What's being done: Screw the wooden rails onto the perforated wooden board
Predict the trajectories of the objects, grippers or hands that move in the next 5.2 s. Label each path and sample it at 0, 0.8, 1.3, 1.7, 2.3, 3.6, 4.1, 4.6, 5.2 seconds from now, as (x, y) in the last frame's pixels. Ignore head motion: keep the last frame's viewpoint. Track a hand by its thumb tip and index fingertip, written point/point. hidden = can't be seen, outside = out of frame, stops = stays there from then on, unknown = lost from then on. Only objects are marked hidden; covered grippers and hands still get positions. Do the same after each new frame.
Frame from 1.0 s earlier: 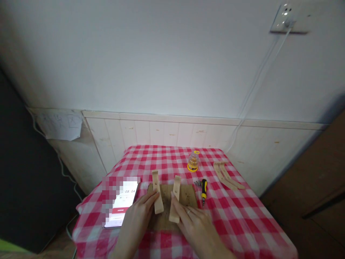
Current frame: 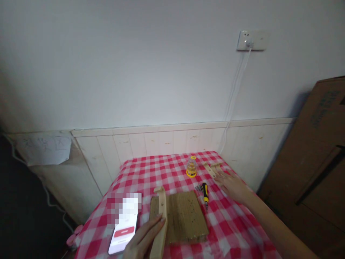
curved wooden rail: (161, 219) (175, 222) (223, 186) (211, 174) (208, 177) (209, 178) (210, 182) (211, 181) (154, 220)
left hand: (155, 242)/(166, 224) (166, 235)/(178, 222) (158, 248)/(160, 225) (159, 244)/(163, 225) (161, 246)/(163, 228) (158, 248)/(162, 230) (156, 251)/(163, 230) (156, 251)/(165, 234) (142, 250)/(140, 225)
right hand: (221, 182)/(213, 181) (200, 257)/(188, 223) (227, 194)/(220, 188) (214, 179)/(205, 175) (213, 188)/(206, 179) (214, 187)/(212, 181) (214, 188)/(210, 182) (218, 187)/(214, 182) (176, 247)/(155, 236)

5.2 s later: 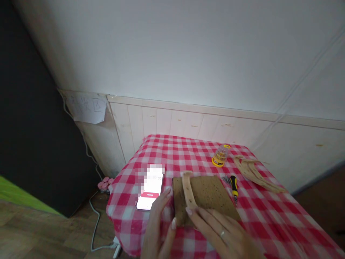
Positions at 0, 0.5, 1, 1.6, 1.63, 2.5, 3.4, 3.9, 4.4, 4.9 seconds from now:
curved wooden rail: (189, 197) (182, 200) (183, 198) (185, 203) stops
left hand: (170, 218)/(170, 196) (171, 203)/(175, 185) (177, 203)/(181, 185) (177, 204)/(182, 185) (177, 205)/(182, 185) (200, 249)/(182, 187) (193, 237)/(182, 188) (191, 235)/(182, 188) stops

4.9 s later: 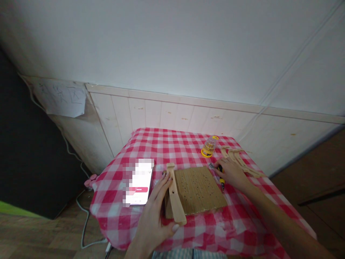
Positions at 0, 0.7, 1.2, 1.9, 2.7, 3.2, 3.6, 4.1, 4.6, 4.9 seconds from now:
curved wooden rail: (174, 194) (173, 194) (173, 195) (174, 195) (174, 195) (175, 193) (176, 193) (175, 193) (168, 178) (165, 172)
small metal screw: (216, 167) hidden hidden (171, 176) (171, 177) hidden hidden hidden hidden hidden
left hand: (179, 225)/(171, 180) (179, 227)/(171, 179) (179, 225)/(164, 176) (182, 227)/(164, 176) (181, 224)/(166, 177) (183, 222)/(175, 180) (192, 225)/(176, 178) (179, 206)/(176, 180) (169, 188)/(174, 180) (169, 183)/(174, 185)
right hand: (215, 168)/(215, 169) (214, 157)/(214, 159) (179, 168)/(178, 170) (175, 171)/(170, 171) (173, 172)/(169, 172) (173, 172)/(169, 172) (173, 172)/(170, 169) (174, 174)/(170, 168) (172, 169)/(171, 168) (169, 168)/(168, 168)

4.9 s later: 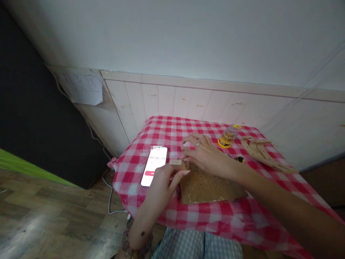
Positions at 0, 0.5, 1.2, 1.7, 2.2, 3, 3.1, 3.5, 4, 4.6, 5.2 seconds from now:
curved wooden rail: (180, 160) (200, 186) (195, 181) (193, 183) (193, 182) (193, 184) (193, 185) (193, 183) (199, 184) (195, 182) (194, 182)
left hand: (185, 170)/(190, 173) (198, 188)/(208, 183) (197, 189)/(204, 182) (189, 191)/(202, 180) (187, 189)/(202, 183) (190, 190)/(201, 184) (190, 190)/(201, 184) (189, 189)/(200, 183) (204, 190)/(208, 182) (194, 188)/(202, 181) (190, 187)/(202, 181)
right hand: (185, 156)/(183, 156) (192, 166)/(193, 166) (193, 162)/(189, 161) (189, 164)/(185, 164) (185, 164)/(184, 164) (189, 164)/(188, 168) (189, 165)/(187, 170) (189, 164)/(183, 167) (197, 161)/(193, 168) (192, 163)/(189, 168) (192, 163)/(188, 171)

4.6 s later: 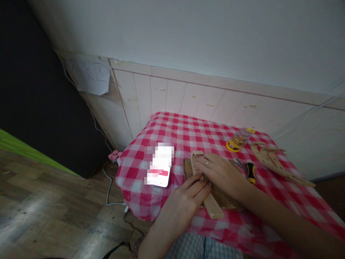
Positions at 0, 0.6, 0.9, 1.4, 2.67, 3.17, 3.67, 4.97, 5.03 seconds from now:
yellow and black screwdriver: (251, 173) (251, 173) (251, 173) (251, 173) (251, 173) (260, 182) hidden (220, 164) (219, 164)
left hand: (202, 192)/(211, 185) (198, 191)/(211, 186) (198, 194)/(211, 186) (200, 195)/(211, 187) (197, 192)/(210, 187) (193, 192)/(207, 184) (194, 193)/(208, 184) (197, 192)/(209, 184) (197, 193)/(209, 185)
right hand: (201, 165)/(196, 170) (200, 165)/(195, 173) (199, 166)/(195, 175) (200, 166)/(199, 169) (246, 155)/(253, 166) (241, 163)/(260, 179) unknown

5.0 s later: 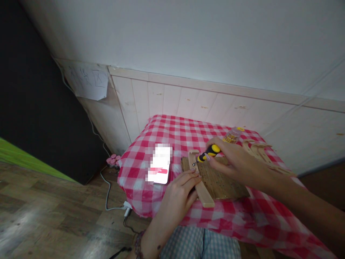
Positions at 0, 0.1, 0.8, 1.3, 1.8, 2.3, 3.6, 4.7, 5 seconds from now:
yellow and black screwdriver: (208, 153) (208, 153) (205, 154) (204, 147) (203, 150) (209, 154) (204, 151) (203, 149) (204, 147)
right hand: (207, 156)/(209, 156) (207, 156)/(209, 156) (200, 154)/(207, 155) (195, 138)/(191, 137) (206, 137)/(196, 144) (215, 148)/(207, 153) (212, 143)/(200, 146) (204, 141)/(199, 142) (213, 135)/(195, 140)

